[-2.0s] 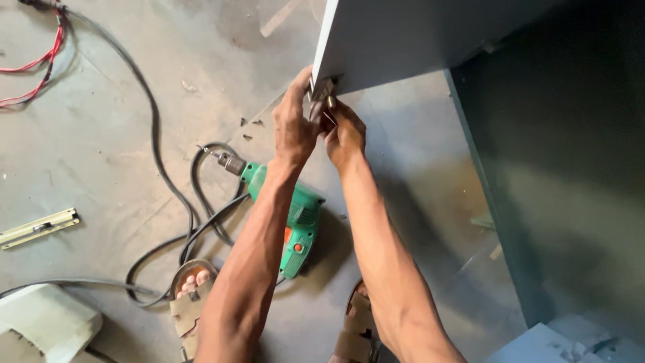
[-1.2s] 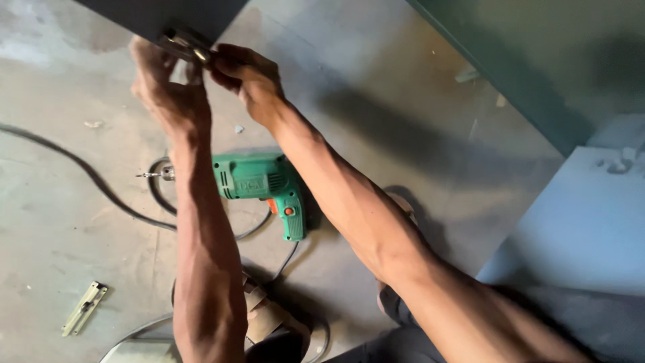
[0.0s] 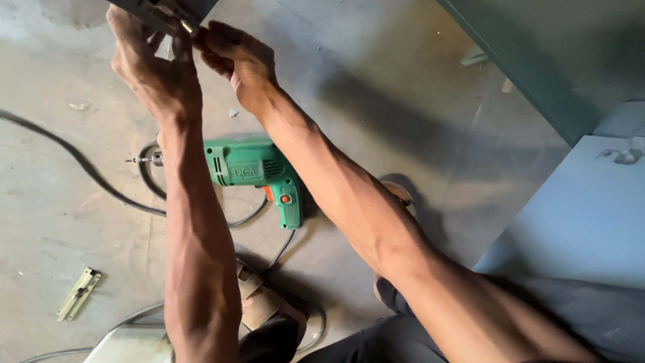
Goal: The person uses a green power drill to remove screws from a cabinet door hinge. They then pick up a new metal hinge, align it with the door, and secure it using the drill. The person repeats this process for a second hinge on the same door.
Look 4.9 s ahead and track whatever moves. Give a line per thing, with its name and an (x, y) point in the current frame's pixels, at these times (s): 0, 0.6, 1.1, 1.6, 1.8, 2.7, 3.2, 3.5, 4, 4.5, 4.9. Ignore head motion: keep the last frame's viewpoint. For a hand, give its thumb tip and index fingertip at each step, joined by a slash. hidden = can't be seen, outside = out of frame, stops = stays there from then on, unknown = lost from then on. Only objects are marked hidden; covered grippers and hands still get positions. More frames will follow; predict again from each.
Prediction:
grey and white cabinet door: (171, 7) outside outside outside outside outside outside outside outside outside outside
small metal bolt latch: (175, 14) (180, 14) (182, 7) (197, 8) (201, 4) (196, 8) (211, 5) (217, 3) outside stops
left hand: (177, 20)/outside (183, 20)/outside (180, 24)/outside (182, 19)/outside (182, 19)/outside (183, 23)/(156, 1) (181, 8)/outside (186, 8)/outside outside (186, 5)/outside (187, 6)/outside
right hand: (192, 11)/outside outside outside outside outside outside outside outside outside (200, 2)/outside (200, 0)/outside

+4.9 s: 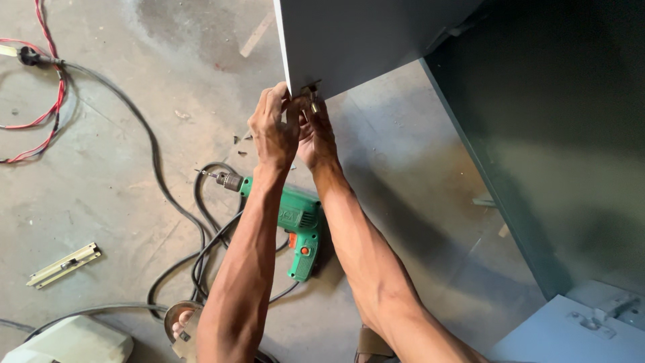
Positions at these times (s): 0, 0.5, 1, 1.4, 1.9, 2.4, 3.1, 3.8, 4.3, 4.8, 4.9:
grey and white cabinet door: (363, 37) (370, 33) outside outside outside outside (404, 35) (396, 44) (399, 42) (393, 42) (393, 40)
small metal bolt latch: (311, 98) (312, 96) (324, 105) (326, 108) (328, 108) (337, 103) (334, 101) stops
left hand: (296, 97)/(290, 83) (299, 97)/(291, 82) (308, 105)/(301, 92) (312, 107)/(304, 95) (314, 111)/(308, 97) (291, 121)/(284, 110) (340, 249)/(288, 212) (312, 255)/(291, 230) (312, 255)/(291, 230) (315, 256)/(285, 222) (317, 255)/(284, 222)
right hand: (305, 97)/(305, 75) (310, 97)/(302, 80) (320, 107)/(312, 90) (322, 109)/(314, 93) (324, 105)/(318, 91) (330, 108)/(323, 93) (329, 107)/(327, 87) stops

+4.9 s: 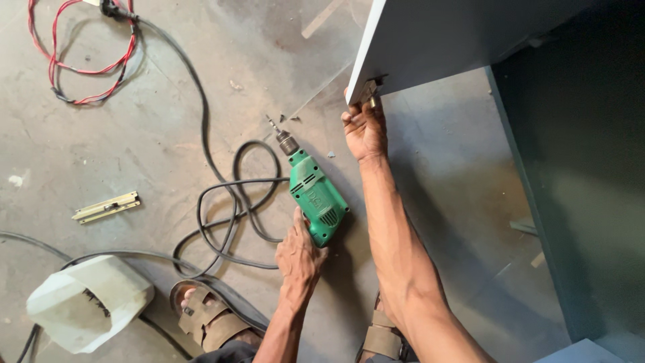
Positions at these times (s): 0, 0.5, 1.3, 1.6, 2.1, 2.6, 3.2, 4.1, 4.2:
green power drill: (316, 195) (321, 215) (374, 214) (375, 215) (373, 212) (374, 211) (378, 211) (379, 198) (378, 199)
grey and white cabinet door: (453, 37) (440, 37) (432, 40) (431, 40) (430, 42) (428, 42) (431, 37) (474, 7) (473, 7)
left hand: (324, 250)/(298, 210) (326, 269)/(296, 220) (354, 274)/(352, 219) (354, 274)/(353, 221) (354, 273)/(353, 219) (353, 271)/(352, 218) (370, 254)/(344, 216) (391, 236)/(347, 202) (390, 236)/(348, 201)

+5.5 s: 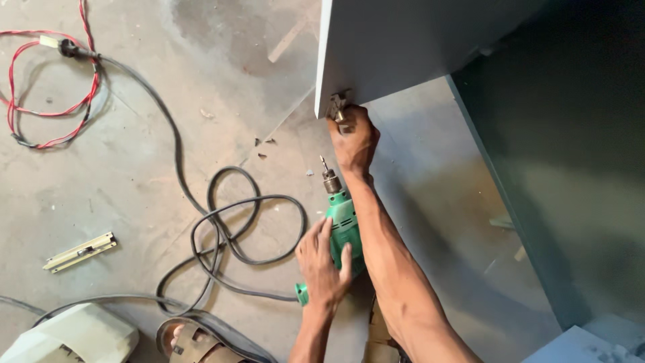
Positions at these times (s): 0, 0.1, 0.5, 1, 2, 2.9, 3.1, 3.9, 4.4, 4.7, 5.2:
green power drill: (345, 232) (345, 234) (349, 240) (355, 239) stops
grey and white cabinet door: (408, 45) (408, 40) (410, 37) (424, 33) (620, 37) outside outside outside outside outside (567, 82)
left hand: (347, 247)/(327, 217) (344, 233)/(330, 205) (341, 227)/(334, 203) (330, 212)/(322, 191) (386, 155)/(404, 139) (500, 207)/(500, 181) (519, 209)/(510, 173) (528, 226)/(527, 196) (514, 236)/(517, 215) (472, 236)/(475, 210) (457, 181)/(470, 139)
right hand: (328, 116)/(343, 112) (329, 115)/(343, 111) (333, 111)/(344, 106) (343, 122)/(357, 113) (429, 189)/(424, 164) (568, 193)/(578, 180) (549, 197)/(555, 189) (620, 220)/(624, 221) (580, 216)/(590, 218) (542, 216)/(561, 210) (449, 199)/(435, 178)

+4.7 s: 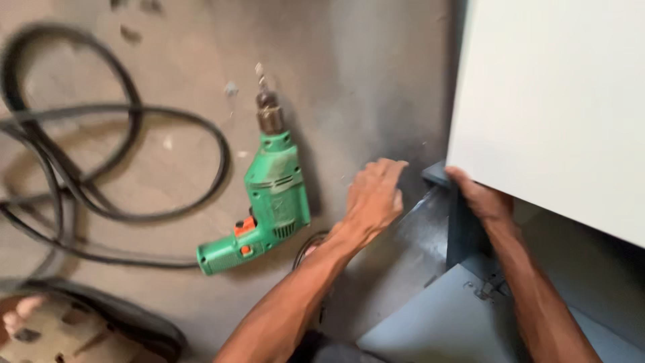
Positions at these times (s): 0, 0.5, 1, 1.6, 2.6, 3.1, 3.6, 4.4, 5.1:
green power drill: (276, 197) (276, 197) (276, 197) (276, 197) (276, 197) (276, 197) (277, 193) (254, 176) (313, 176)
grey and white cabinet door: (559, 111) (587, 49) outside outside outside (416, 37) stops
small metal bolt latch: hidden hidden hidden outside outside (349, 9) stops
small dark screw: (130, 34) (130, 34) (130, 34) hidden hidden hidden (245, 57) (244, 62) (305, 14)
left hand: (396, 188)/(405, 161) (445, 162)/(507, 120) outside outside outside (126, 28)/(125, 17) (237, 33)/(237, 26) (240, 44)/(244, 41) (294, 12)/(298, 18)
right hand: (452, 170)/(465, 164) (393, 154)/(378, 120) (339, 131)/(342, 94) (279, 7)/outside outside (278, 27)/(281, 29) (258, 75)/(244, 61) (259, 210)/(283, 169) (362, 209)/(303, 175)

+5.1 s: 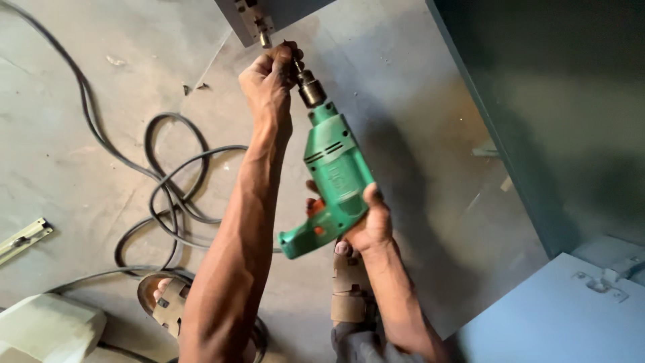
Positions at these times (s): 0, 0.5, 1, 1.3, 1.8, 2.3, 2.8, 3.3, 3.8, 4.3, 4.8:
green power drill: (336, 169) (328, 163) (330, 167) (332, 167) (325, 162) (323, 163) stops
small dark screw: (286, 44) (273, 40) (275, 40) (279, 38) (271, 37) (267, 35) stops
left hand: (284, 47)/(294, 51) (271, 40)/(278, 50) (270, 45)/(278, 48) (276, 45)/(284, 48) (271, 44)/(278, 54) (266, 42)/(274, 53) (267, 45)/(274, 54) (292, 85)/(296, 83) (309, 108)/(315, 113) (249, 61)/(240, 29) (249, 70)/(241, 31)
right hand: (378, 186)/(329, 171) (358, 195)/(316, 164) (343, 204)/(319, 170) (347, 202)/(317, 173) (333, 197)/(310, 176) (329, 197)/(307, 180) (328, 197)/(306, 179) (329, 199)/(306, 174) (312, 205)/(302, 180) (318, 199)/(312, 167) (317, 197)/(310, 162)

